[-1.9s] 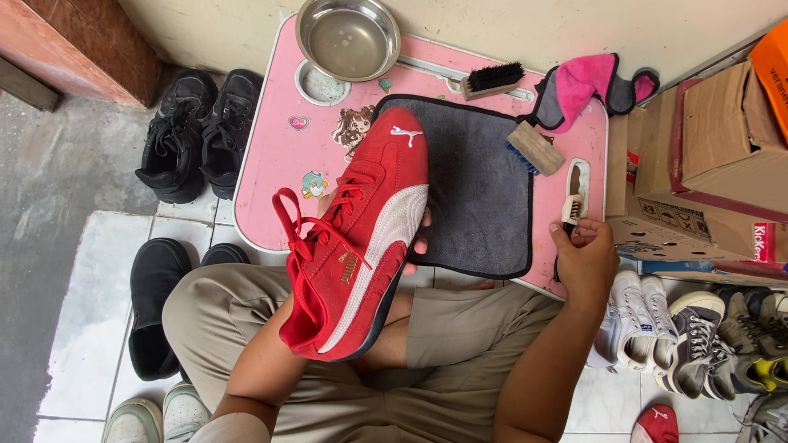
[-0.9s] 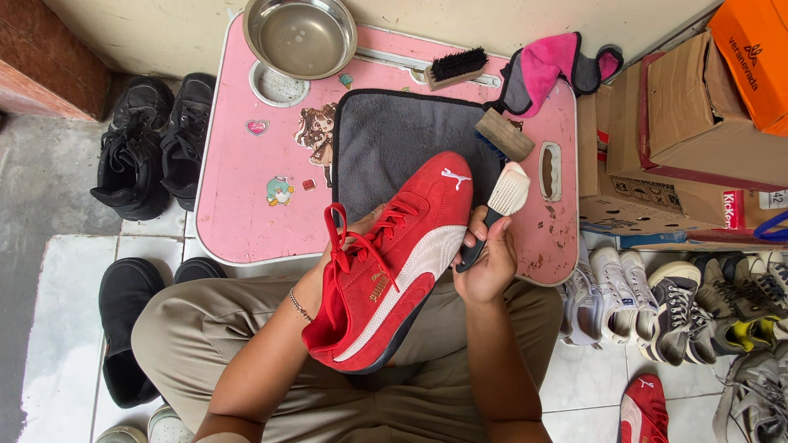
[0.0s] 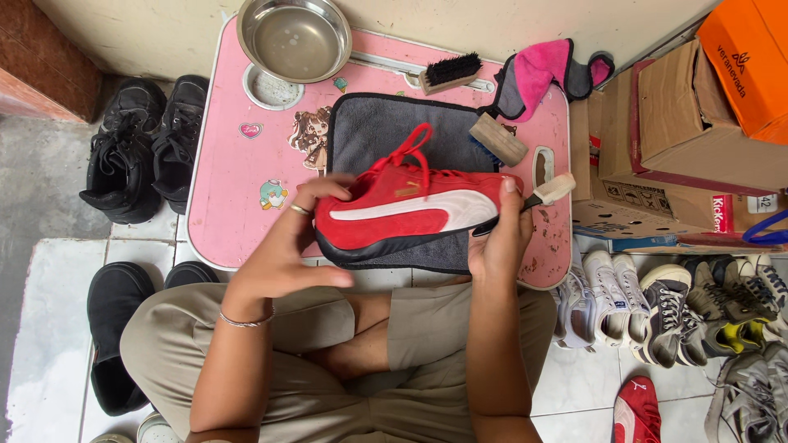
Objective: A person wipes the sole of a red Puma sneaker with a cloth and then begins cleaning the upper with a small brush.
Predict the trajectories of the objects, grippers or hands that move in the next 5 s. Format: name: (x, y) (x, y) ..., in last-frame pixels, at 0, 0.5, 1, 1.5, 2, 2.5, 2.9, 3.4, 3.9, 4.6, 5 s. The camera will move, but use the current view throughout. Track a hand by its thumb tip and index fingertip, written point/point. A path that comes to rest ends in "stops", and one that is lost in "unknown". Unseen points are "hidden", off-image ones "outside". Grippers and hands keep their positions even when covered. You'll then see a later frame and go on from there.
small white brush with black handle: (534, 199) (524, 188) (482, 222) (440, 235) (433, 234) (436, 236) (476, 216) (463, 211) (438, 214) (458, 208) (434, 216)
left hand: (342, 282)/(338, 194) (376, 248)/(351, 214) (379, 248)/(361, 208) (375, 250)/(354, 212) (375, 246)/(352, 209) (375, 249)/(351, 210) (377, 253)/(354, 214) stops
right hand: (507, 181)/(506, 191) (485, 183)/(503, 201) (491, 245)/(501, 219) (445, 252)/(457, 237) (438, 248)/(448, 239) (442, 248)/(450, 239) (459, 240)/(467, 231) (448, 231)/(457, 221) (440, 231)/(448, 221) (451, 227)/(458, 217) (438, 235)/(444, 226)

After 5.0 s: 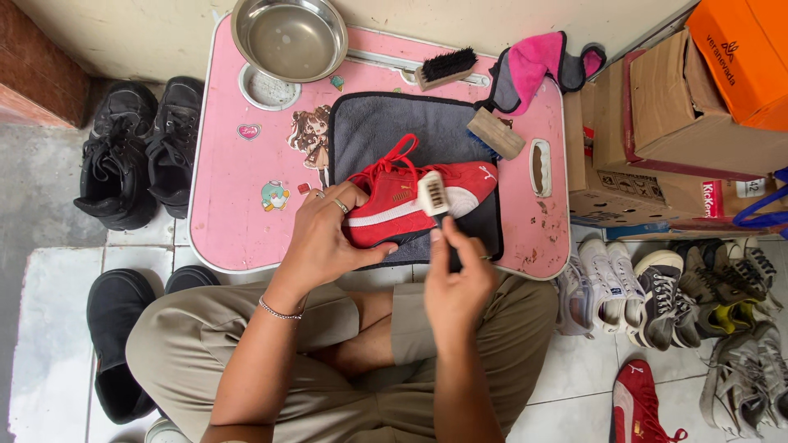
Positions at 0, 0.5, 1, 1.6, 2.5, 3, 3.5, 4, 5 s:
small white brush with black handle: (440, 213) (440, 220) (447, 225) (457, 210) (399, 215) (465, 199) (452, 210) (484, 202) (483, 209)
right hand: (444, 231)/(450, 222) (445, 238)/(450, 229) (451, 239)/(457, 231) (451, 233)/(457, 223) (397, 239)/(401, 231) (461, 216)/(466, 209) (458, 227)/(462, 220) (478, 224)/(481, 219) (474, 230)/(478, 224)

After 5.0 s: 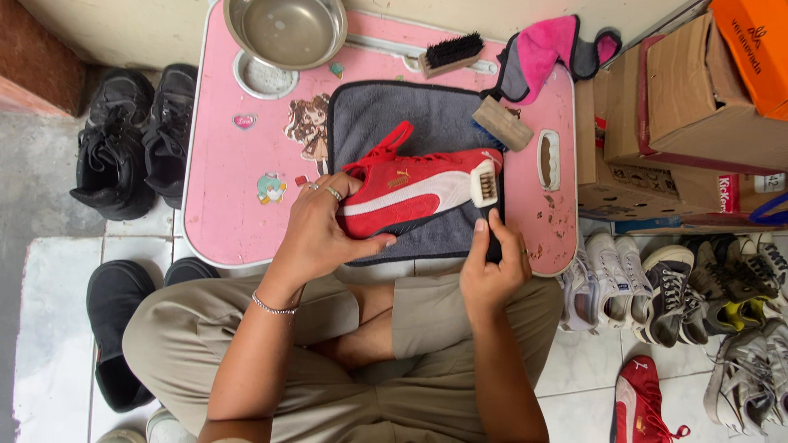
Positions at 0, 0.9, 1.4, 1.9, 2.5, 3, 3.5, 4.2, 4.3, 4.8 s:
small white brush with black handle: (486, 206) (476, 205) (452, 219) (460, 209) (452, 219) (453, 208) (470, 193) (391, 221) (396, 218) (472, 204)
right hand: (476, 227)/(481, 222) (471, 225)/(475, 218) (455, 234)/(462, 226) (459, 226)/(465, 217) (460, 231)/(463, 226) (462, 224)/(464, 222) (465, 212)/(468, 208) (394, 240)/(397, 230) (403, 237)/(405, 229) (468, 222)/(473, 217)

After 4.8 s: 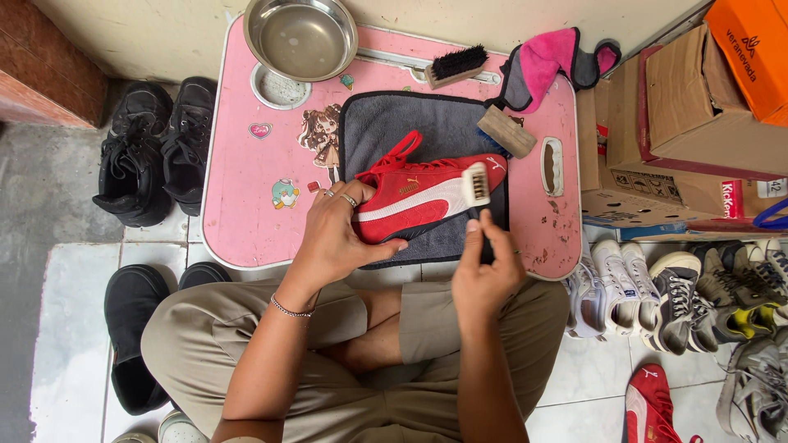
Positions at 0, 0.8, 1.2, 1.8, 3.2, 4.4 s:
red Puma sneaker: (426, 196) (424, 196) (423, 195) (417, 187) (417, 241) (318, 201)
small white brush with black handle: (479, 204) (466, 202) (547, 204) (545, 209) hidden (526, 216)
left hand: (395, 249)/(372, 208) (395, 249)/(374, 206) (394, 248)/(372, 206) (393, 239)/(363, 214) (329, 227)/(381, 189) (313, 203)/(322, 179)
right hand: (475, 222)/(480, 217) (467, 218)/(471, 211) (551, 223)/(544, 224) (541, 224)/(550, 216) (501, 225)/(544, 149) (496, 220)/(529, 207)

